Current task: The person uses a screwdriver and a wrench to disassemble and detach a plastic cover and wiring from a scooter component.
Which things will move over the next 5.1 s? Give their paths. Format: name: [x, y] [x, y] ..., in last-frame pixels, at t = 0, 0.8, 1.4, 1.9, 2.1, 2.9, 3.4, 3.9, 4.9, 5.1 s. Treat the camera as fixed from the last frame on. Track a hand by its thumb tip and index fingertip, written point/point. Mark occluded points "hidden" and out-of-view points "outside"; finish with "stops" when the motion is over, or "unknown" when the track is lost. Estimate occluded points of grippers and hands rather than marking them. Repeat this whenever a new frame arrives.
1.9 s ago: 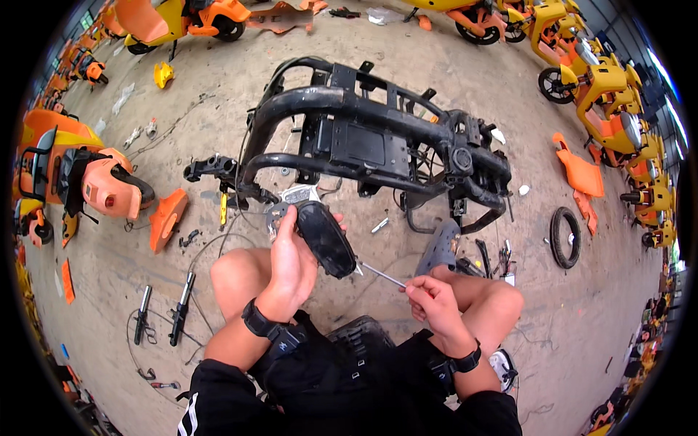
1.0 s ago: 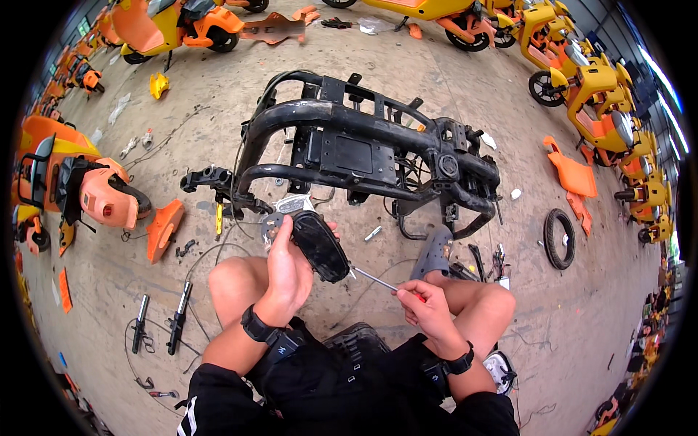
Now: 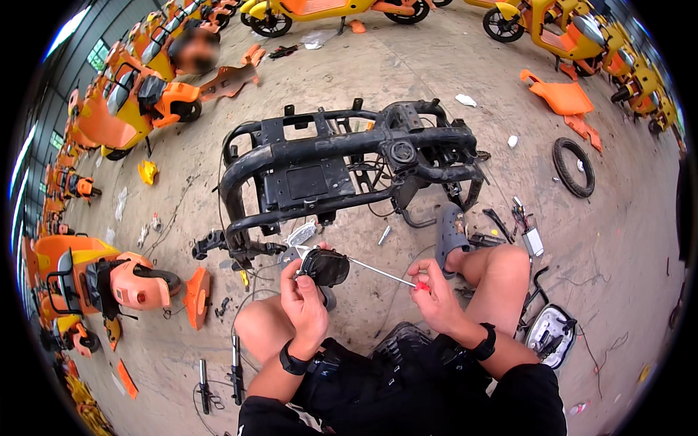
black and white oval module with cable: [325, 267] [325, 273] [329, 276] [323, 283] [324, 283] [315, 269] [308, 273] [324, 274] stops
red-handled screwdriver: [397, 279] [404, 265] [403, 270] [399, 267] [398, 268] [379, 257] [373, 262] [384, 262] stops
left hand: [303, 277]/[306, 258] [304, 284]/[298, 263] [307, 289]/[306, 262] [306, 305]/[301, 270] [304, 303]/[298, 272] [290, 286]/[291, 256] [286, 282]/[284, 256] [306, 287]/[303, 258] [314, 283]/[309, 255] [312, 283]/[308, 255]
right hand: [412, 288]/[411, 277] [429, 270]/[427, 259] [429, 262]/[422, 255] [430, 265]/[422, 253] [427, 265]/[422, 266] [406, 251]/[399, 254] [396, 259]/[394, 256] [416, 257]/[407, 239] [418, 257]/[412, 239] [413, 259]/[407, 243]

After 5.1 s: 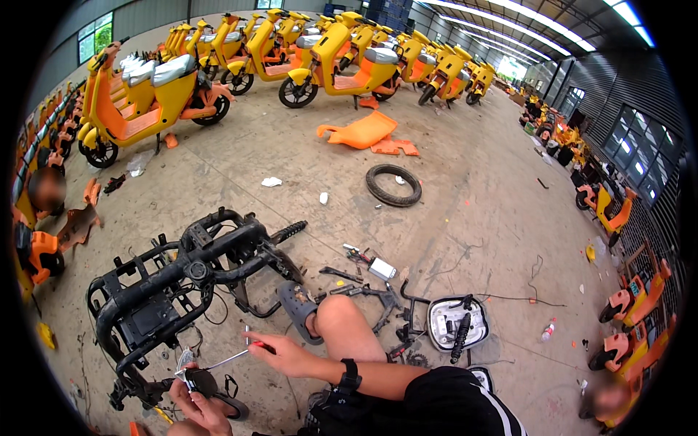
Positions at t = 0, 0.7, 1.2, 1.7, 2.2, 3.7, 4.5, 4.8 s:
black and white oval module with cable: [199, 381] [198, 385] [197, 389] [197, 387] [196, 384] [189, 393] [202, 373] [194, 370]
red-handled screwdriver: [238, 355] [246, 358] [241, 359] [242, 358] [242, 362] [236, 374] [248, 369] [245, 372]
left hand: [192, 394]/[180, 375] [203, 402]/[186, 382] [196, 415]/[181, 392] [197, 409]/[183, 387] [193, 400]/[181, 380] [187, 413]/[177, 391] [201, 383]/[197, 368] [185, 378]/[184, 364]
right hand: [254, 346]/[245, 335] [262, 351]/[252, 338] [260, 353]/[246, 338] [260, 354]/[248, 338] [257, 353]/[246, 344] [250, 369]/[247, 377] [258, 367]/[255, 376] [253, 369]/[255, 372]

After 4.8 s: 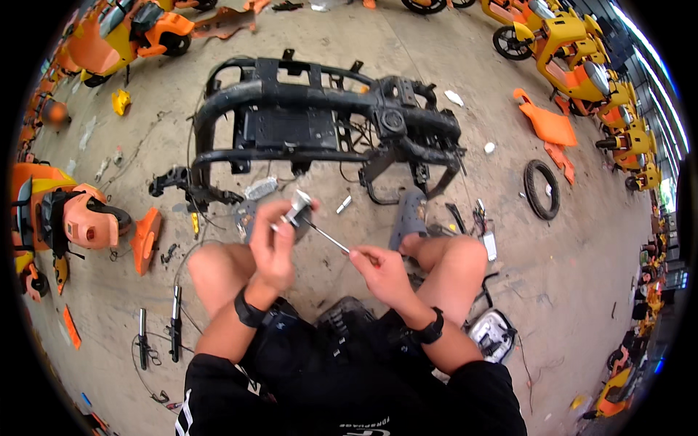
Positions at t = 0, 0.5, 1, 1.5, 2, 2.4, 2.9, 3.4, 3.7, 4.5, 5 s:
black and white oval module with cable: [299, 214] [304, 228] [319, 234] [382, 219] [434, 199] [485, 195] [483, 194] [485, 195] [501, 199] [506, 202] [511, 216]
red-handled screwdriver: [340, 246] [354, 229] [350, 239] hidden hidden hidden hidden hidden hidden hidden hidden
left hand: [282, 216]/[289, 200] [268, 195]/[292, 197] [285, 203]/[315, 203] [344, 242]/[365, 242] [357, 279]/[371, 249] [351, 265]/[359, 249] [349, 246]/[347, 227] [345, 236]/[341, 238] [332, 219]/[336, 238] [364, 307]/[380, 274] [355, 280]/[365, 234]
right hand: [354, 250]/[347, 253] [360, 234]/[353, 238] [347, 256]/[339, 244] [406, 250]/[393, 232] [438, 238]/[421, 231] [480, 244]/[468, 208] [480, 232]/[470, 208] [482, 234]/[472, 210] [495, 236]/[486, 209] [499, 234]/[490, 210] [498, 245]/[482, 216]

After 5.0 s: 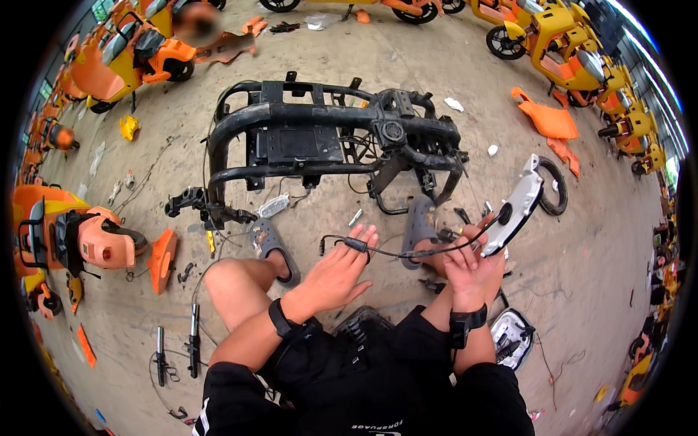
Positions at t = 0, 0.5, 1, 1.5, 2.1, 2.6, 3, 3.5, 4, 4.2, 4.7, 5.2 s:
black and white oval module with cable: [515, 211] [487, 221] [452, 188] [391, 246] [337, 250] [331, 232] [325, 232] [317, 231] [309, 230] [311, 233] [324, 227] [310, 224]
red-handled screwdriver: hidden hidden hidden [433, 249] [404, 249] [379, 248] [395, 264] [407, 255] [403, 251] [400, 253] [394, 258] [405, 252]
left hand: [369, 284]/[377, 238] [360, 264]/[356, 218] [331, 246]/[360, 242] [306, 244]/[356, 259] [304, 246]/[302, 269] [300, 224]/[291, 250] [322, 203]/[342, 229] [325, 199]/[382, 211] [327, 209]/[383, 220] [340, 217]/[387, 226] [334, 214]/[375, 236] [340, 223]/[351, 244]
right hand: [505, 240]/[487, 213] [493, 242]/[469, 244] [467, 214]/[457, 233] [414, 248]/[411, 251] [383, 248]/[369, 248] [364, 260]/[355, 256] [356, 276]/[361, 262] [375, 259]/[380, 253] [371, 264]/[379, 258] [370, 259]/[377, 256] [360, 275]/[375, 268] [392, 261]/[382, 283]

